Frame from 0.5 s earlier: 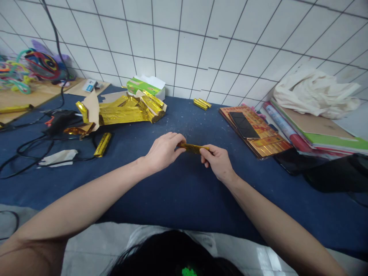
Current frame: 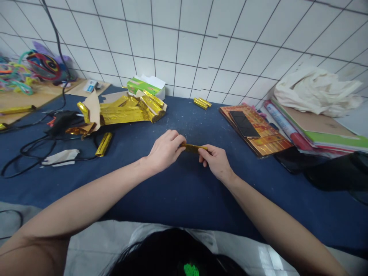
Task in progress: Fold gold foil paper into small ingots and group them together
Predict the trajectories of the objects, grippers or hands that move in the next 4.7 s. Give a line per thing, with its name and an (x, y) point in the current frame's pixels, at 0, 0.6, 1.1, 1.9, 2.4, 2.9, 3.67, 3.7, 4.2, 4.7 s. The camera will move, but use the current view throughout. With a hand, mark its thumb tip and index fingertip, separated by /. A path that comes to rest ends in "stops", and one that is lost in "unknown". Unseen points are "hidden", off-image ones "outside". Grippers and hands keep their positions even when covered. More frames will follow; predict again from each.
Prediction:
folded gold foil strip: (194, 147) (192, 149) (188, 150) (187, 149) (188, 150) (187, 149) (188, 149) (188, 148) (181, 158) (176, 161)
left hand: (183, 147)/(183, 145) (181, 150)/(179, 152) (179, 154)/(179, 157) (178, 151)/(180, 152) (180, 150)/(179, 151) (180, 150)/(178, 148) (179, 155)/(179, 156) (180, 156)/(179, 157) (177, 160)/(173, 156) (171, 158)/(178, 159)
right hand: (198, 149)/(197, 154) (197, 155)/(195, 153) (196, 157)/(192, 159) (196, 152)/(193, 153) (196, 152)/(193, 153) (196, 152)/(194, 153) (195, 153)/(194, 154) (195, 153)/(194, 154) (170, 188)/(171, 169) (188, 160)/(184, 159)

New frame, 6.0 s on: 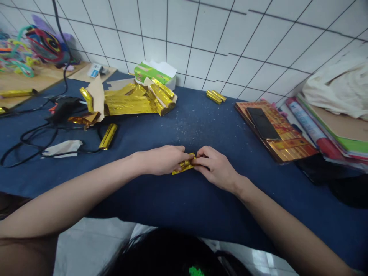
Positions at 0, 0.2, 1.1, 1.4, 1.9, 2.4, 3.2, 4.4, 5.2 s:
folded gold foil strip: (184, 164) (187, 161) (186, 159) (186, 162) (189, 162) (192, 156) (198, 151) (201, 136) (195, 138)
left hand: (180, 165)/(189, 166) (186, 169)/(189, 167) (180, 164)/(185, 157) (179, 164)/(176, 159) (184, 166)/(179, 164) (189, 156)/(188, 156) (195, 153)/(191, 155) (202, 148)/(200, 131) (203, 170)/(198, 140)
right hand: (196, 166)/(192, 167) (195, 163)/(192, 167) (193, 159)/(191, 155) (194, 159)/(192, 156) (200, 160)/(196, 152) (199, 155)/(198, 157) (204, 151)/(200, 154) (202, 136)/(202, 139) (191, 159)/(195, 138)

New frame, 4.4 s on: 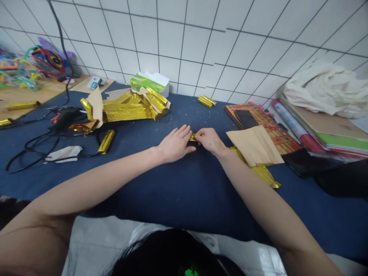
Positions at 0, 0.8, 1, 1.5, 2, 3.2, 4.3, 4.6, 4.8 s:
left hand: (194, 148)/(192, 133) (196, 169)/(191, 141) (196, 169)/(191, 141) (196, 169)/(189, 141) (200, 172)/(194, 142) (187, 168)/(183, 143) (190, 169)/(188, 144) stops
right hand: (195, 137)/(195, 140) (184, 158)/(188, 140) (187, 160)/(190, 140) (190, 157)/(193, 141) (191, 157)/(193, 139) (190, 159)/(192, 142) (196, 140)/(198, 141) stops

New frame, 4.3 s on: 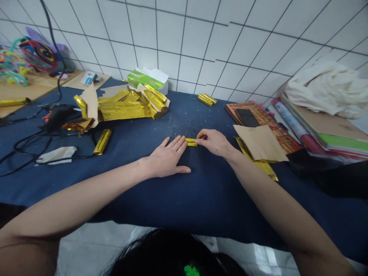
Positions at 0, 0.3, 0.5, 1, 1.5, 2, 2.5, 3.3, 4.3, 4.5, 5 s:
folded gold foil strip: (189, 142) (189, 142) (189, 142) (186, 142) (184, 142) (189, 141) (186, 142) (185, 140) (186, 135) (189, 129) (188, 132)
left hand: (190, 170)/(187, 143) (190, 171)/(188, 143) (191, 170)/(187, 143) (186, 169)/(183, 143) (178, 149)/(178, 146) (187, 151)/(190, 136) (181, 150)/(181, 145) (179, 139)/(181, 138) (188, 130)/(184, 130) (197, 134)/(194, 132) (196, 127)/(190, 131)
right hand: (196, 140)/(197, 141) (197, 140)/(197, 140) (197, 138)/(196, 139) (193, 153)/(188, 145) (192, 149)/(187, 145) (193, 145)/(190, 145) (193, 146)/(188, 144) (193, 139)/(191, 138) (187, 143)/(193, 152) (189, 141)/(190, 150) (188, 142)/(192, 154)

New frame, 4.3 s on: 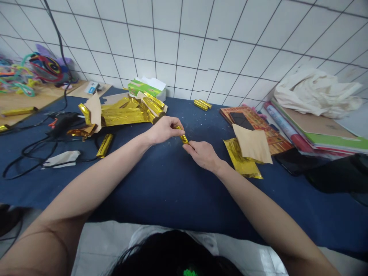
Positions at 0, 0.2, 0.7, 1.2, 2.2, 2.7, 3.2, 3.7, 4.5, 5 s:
folded gold foil strip: (183, 137) (185, 132) (185, 135) (194, 137) (199, 141) (194, 144) (193, 143) (183, 136) (183, 139) (183, 140)
left hand: (185, 133)/(181, 133) (192, 136)/(190, 135) (191, 130)/(186, 133) (189, 138)/(184, 144) (196, 152)/(191, 156) (194, 145)/(190, 150) (193, 145)/(189, 150) (180, 126)/(176, 134) (184, 128)/(176, 137) (183, 129)/(174, 138)
right hand: (184, 145)/(190, 154) (186, 143)/(187, 152) (185, 144)/(189, 155) (201, 130)/(205, 142) (195, 136)/(206, 147) (193, 134)/(196, 150) (191, 136)/(197, 151) (189, 139)/(194, 152) (184, 145)/(188, 157) (186, 146)/(190, 151)

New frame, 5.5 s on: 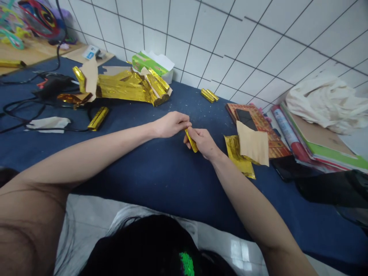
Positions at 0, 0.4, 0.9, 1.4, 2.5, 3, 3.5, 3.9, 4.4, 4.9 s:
folded gold foil strip: (191, 140) (188, 143) (181, 125) (185, 121) (195, 127) (202, 126) (198, 134) (191, 129) (193, 131) (196, 124)
left hand: (189, 126)/(183, 132) (193, 127)/(183, 138) (184, 114)/(173, 122) (193, 116)/(177, 127) (193, 128)/(178, 135) (197, 134)/(184, 140) (191, 139)/(178, 144) (190, 133)/(177, 138) (192, 136)/(184, 139) (185, 114)/(180, 123)
right hand: (187, 126)/(185, 142) (182, 131)/(185, 144) (183, 131)/(186, 143) (188, 127)/(190, 141) (204, 117)/(206, 133) (190, 125)/(197, 143) (208, 116)/(213, 132) (200, 121)/(204, 134) (194, 123)/(198, 138) (206, 117)/(208, 132)

